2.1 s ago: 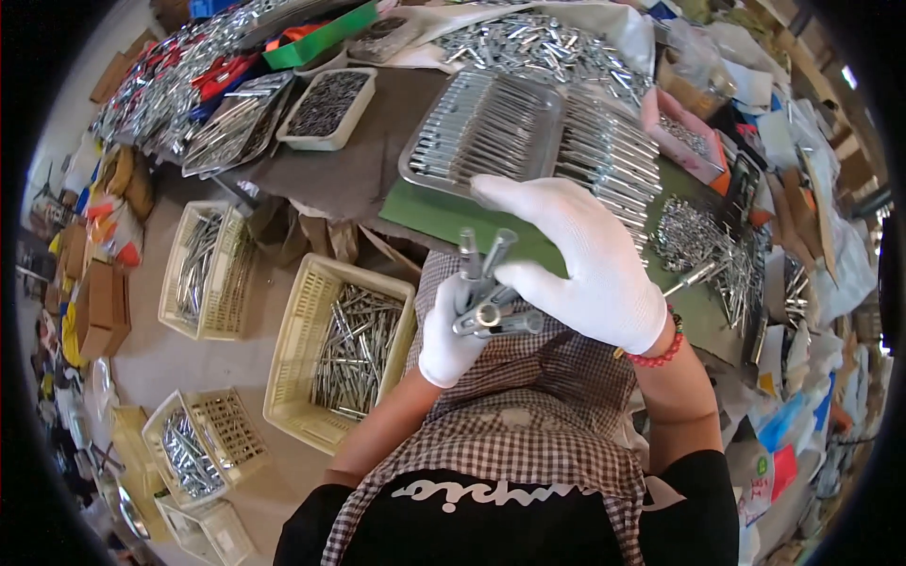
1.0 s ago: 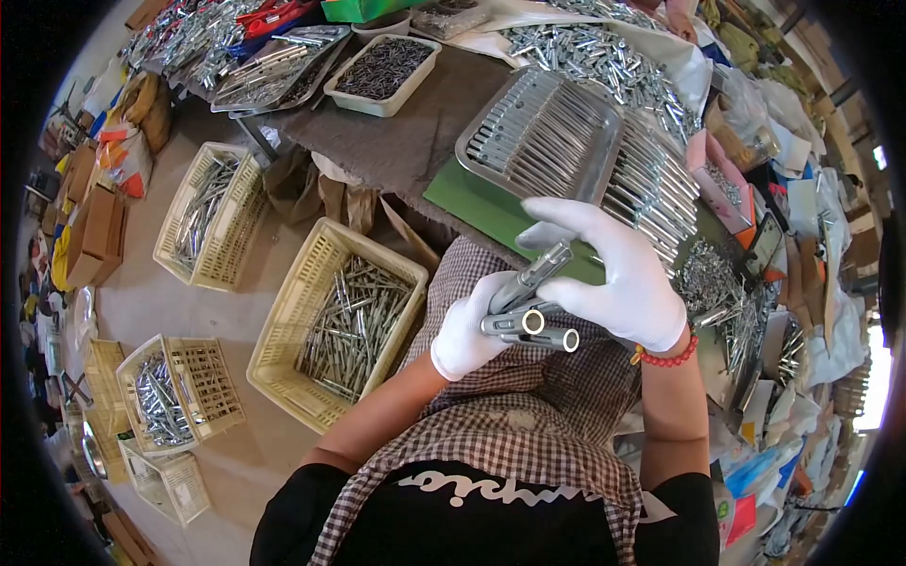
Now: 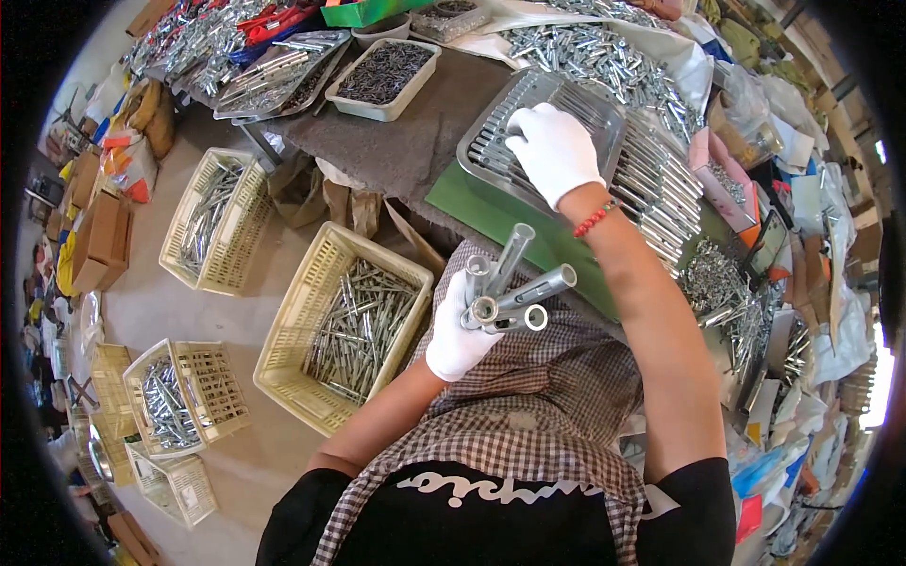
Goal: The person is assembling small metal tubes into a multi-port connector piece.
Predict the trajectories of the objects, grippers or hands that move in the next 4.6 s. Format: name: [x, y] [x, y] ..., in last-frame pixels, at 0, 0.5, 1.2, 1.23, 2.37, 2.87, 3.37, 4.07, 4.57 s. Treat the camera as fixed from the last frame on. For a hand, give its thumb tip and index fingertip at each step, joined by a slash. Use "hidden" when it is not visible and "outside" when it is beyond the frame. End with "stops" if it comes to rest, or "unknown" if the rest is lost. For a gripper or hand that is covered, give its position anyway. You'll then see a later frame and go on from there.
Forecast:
bundle of silver metal tubes: [507, 287] [497, 277] [485, 269] [474, 269] [605, 310] [646, 326] [691, 306] [726, 298] [647, 265]
left hand: [512, 316]/[485, 268] [514, 307]/[490, 265] [508, 308]/[480, 264] [504, 308]/[478, 263] [602, 338]/[595, 286] [616, 342]/[610, 303] [661, 323]/[658, 283] [697, 302]/[720, 265] [644, 230]/[669, 220]
right hand: [515, 140]/[518, 132] [520, 143]/[520, 131] [532, 161]/[534, 141] [523, 163]/[526, 142] [684, 358]/[727, 292] [697, 364]/[729, 317] [692, 299]/[741, 266] [728, 286]/[746, 275] [695, 236]/[691, 216]

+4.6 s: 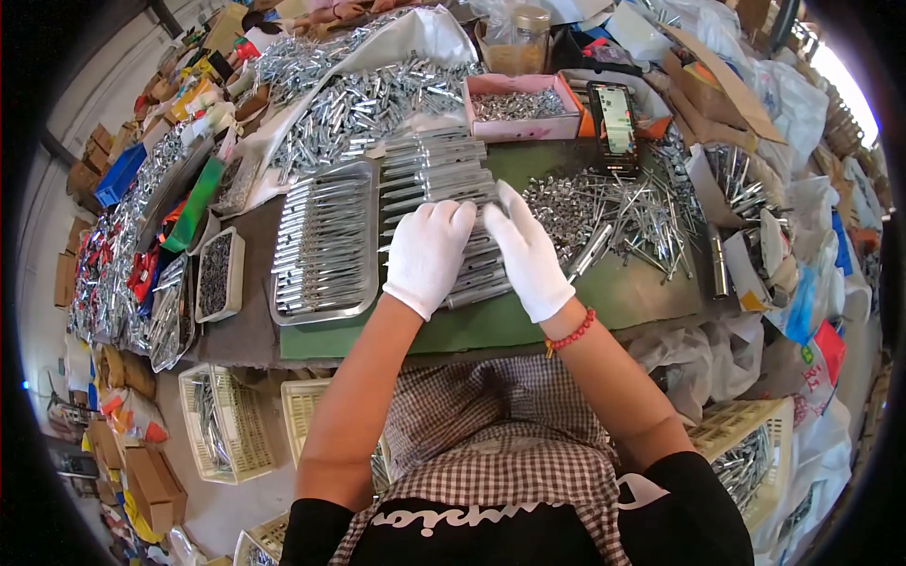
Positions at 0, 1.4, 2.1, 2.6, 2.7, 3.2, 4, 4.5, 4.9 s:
single silver tube with thin stem: [589, 252] [589, 252] [589, 252] [589, 252] [589, 252] [589, 252] [600, 239] [581, 227] [567, 255]
left hand: [456, 237]/[467, 211] [438, 138]/[432, 127] [443, 136]/[433, 132] [455, 142]/[452, 127] [465, 154]/[465, 131] [449, 144]/[452, 136] [596, 269]/[586, 250] [579, 249]/[575, 234] [566, 273]/[566, 254]
right hand: [490, 209]/[492, 183] [500, 164]/[482, 162] [504, 162]/[487, 158] [499, 162]/[484, 158] [502, 162]/[488, 158] [498, 163]/[486, 160] [650, 255]/[655, 255] [659, 257]/[658, 254] [647, 266]/[637, 250]

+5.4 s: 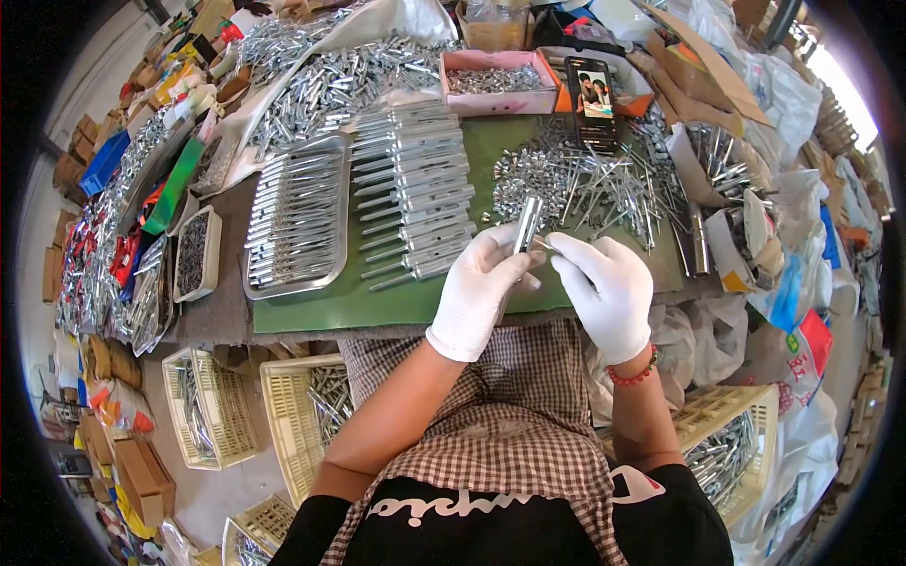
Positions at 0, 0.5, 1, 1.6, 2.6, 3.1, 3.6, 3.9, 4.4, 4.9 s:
single silver tube with thin stem: [525, 233] [538, 232] [541, 240] [515, 225] [567, 217] [578, 164] [426, 113] [422, 116] hidden hidden
left hand: [526, 259]/[530, 234] [523, 262]/[516, 232] [531, 262]/[528, 232] [512, 247]/[518, 230] [479, 259]/[485, 229] [460, 288]/[466, 271] [482, 302]/[480, 277] [481, 305]/[479, 278] [483, 303]/[480, 276] [455, 276]/[453, 254]
right hand: [564, 261]/[556, 241] [568, 252]/[571, 245] [550, 274]/[547, 260] [628, 226]/[635, 204] [571, 221]/[567, 191] [630, 115]/[610, 104] [466, 88]/[462, 85] [452, 112]/[458, 113] [461, 92]/[461, 99] [802, 365]/[802, 353]

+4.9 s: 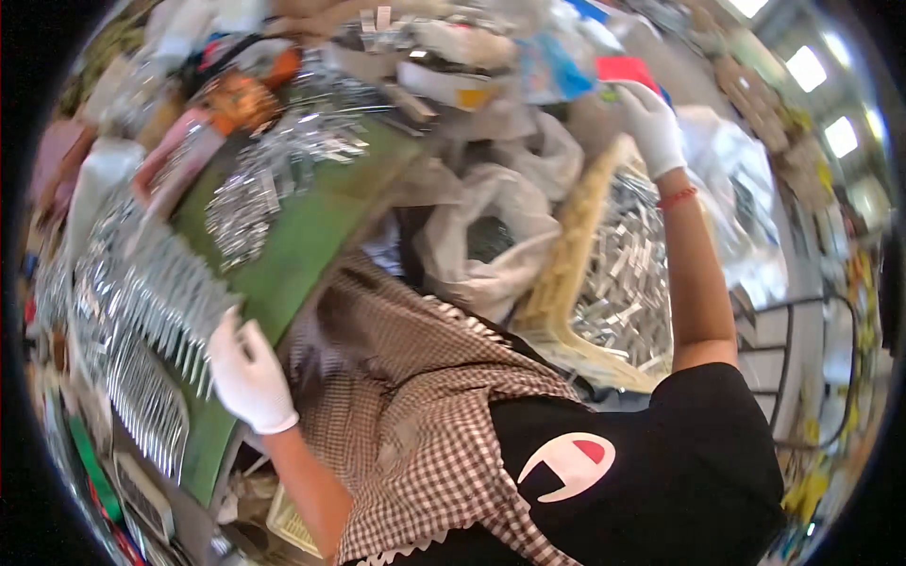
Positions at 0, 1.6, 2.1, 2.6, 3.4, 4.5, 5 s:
bundle of silver metal tubes: hidden hidden hidden hidden [286, 319] [335, 312] [330, 327]
left hand: [249, 325]/[234, 311] [361, 367]/[360, 358] [353, 372]/[350, 363] [352, 374]/[349, 364] [316, 408]/[294, 394] [364, 385]/[345, 360] [381, 401]/[381, 376]
right hand: [622, 95]/[613, 88] [514, 178]/[541, 187] [659, 271]/[664, 269] [596, 150]/[588, 155] [293, 288]/[279, 287] [330, 309]/[321, 306] [321, 336]/[312, 333]

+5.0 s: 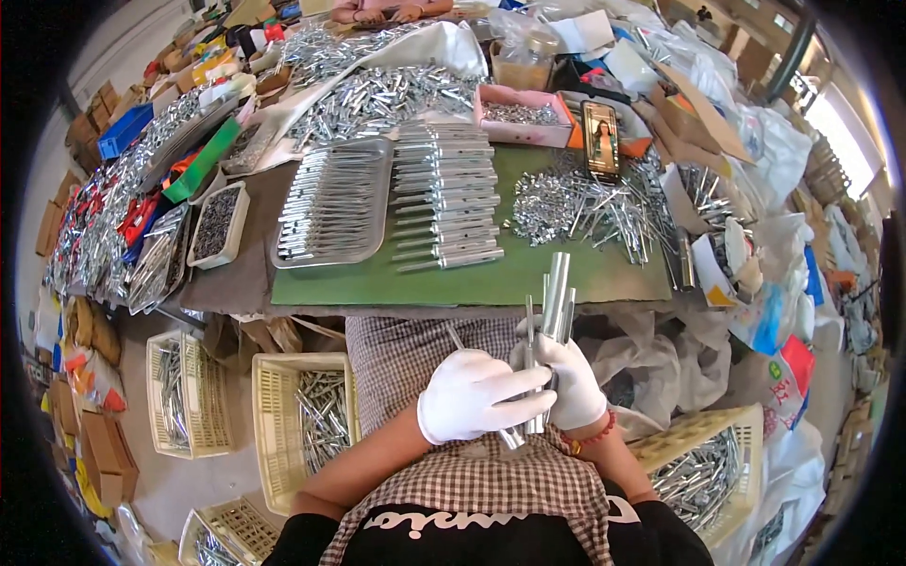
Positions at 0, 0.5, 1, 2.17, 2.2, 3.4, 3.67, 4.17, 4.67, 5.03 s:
bundle of silver metal tubes: [546, 340] [467, 347] [468, 364] [556, 251] [557, 251] [496, 296] [544, 279] [548, 256] [337, 293] [308, 334]
left hand: [516, 411]/[543, 398] [459, 333]/[466, 316] [458, 342]/[480, 335] [565, 268]/[542, 232] [566, 270]/[544, 232] [503, 324]/[488, 287] [533, 301]/[522, 262] [549, 281]/[526, 231] [374, 306]/[351, 290] [345, 336]/[322, 323]
right hand: [540, 338]/[524, 328] [482, 371]/[492, 346] [478, 388]/[469, 382] [521, 272]/[551, 205] [522, 266]/[549, 208] [457, 311]/[458, 264] [506, 274]/[519, 231] [533, 237]/[544, 226] [314, 262]/[297, 213] [311, 223]/[319, 217]

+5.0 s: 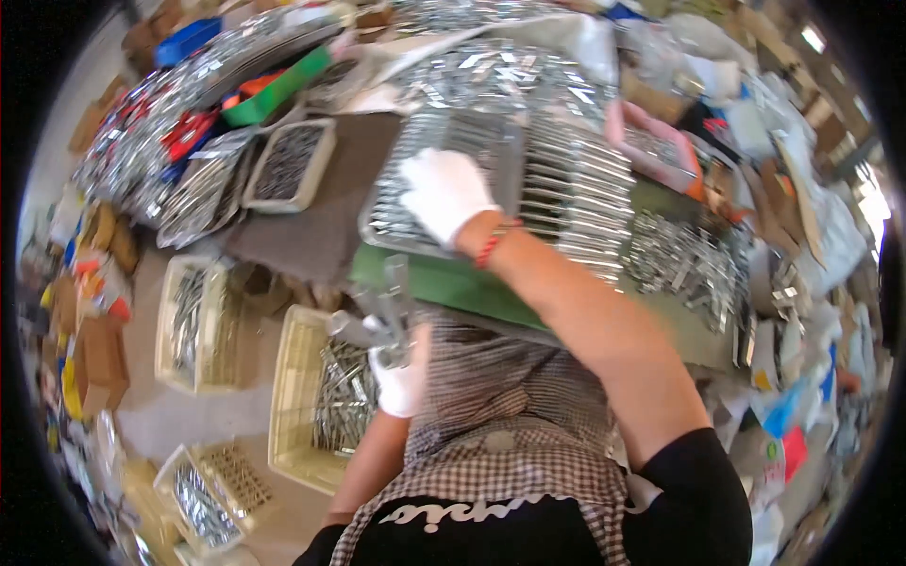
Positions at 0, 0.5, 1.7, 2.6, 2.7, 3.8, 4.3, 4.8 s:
bundle of silver metal tubes: [379, 317] [395, 328] [416, 353] [422, 344] [422, 345] [467, 355] [434, 360] [442, 344]
slim metal insert rod: hidden [468, 156] [504, 271] hidden hidden hidden hidden hidden
slim metal insert rod: hidden hidden hidden hidden hidden [487, 293] [454, 303] hidden
left hand: [423, 328]/[398, 308] [405, 333]/[398, 311] [461, 347]/[454, 332] [445, 340]/[429, 327] [444, 341]/[430, 327] [492, 352]/[479, 328] [447, 341]/[453, 305] [462, 350]/[446, 324]
right hand: [411, 195]/[420, 190] [462, 175]/[457, 136] [503, 300]/[507, 249] [416, 183]/[417, 174] [418, 186]/[419, 176] [487, 319]/[465, 262] [470, 324]/[444, 289] [480, 173]/[476, 168]

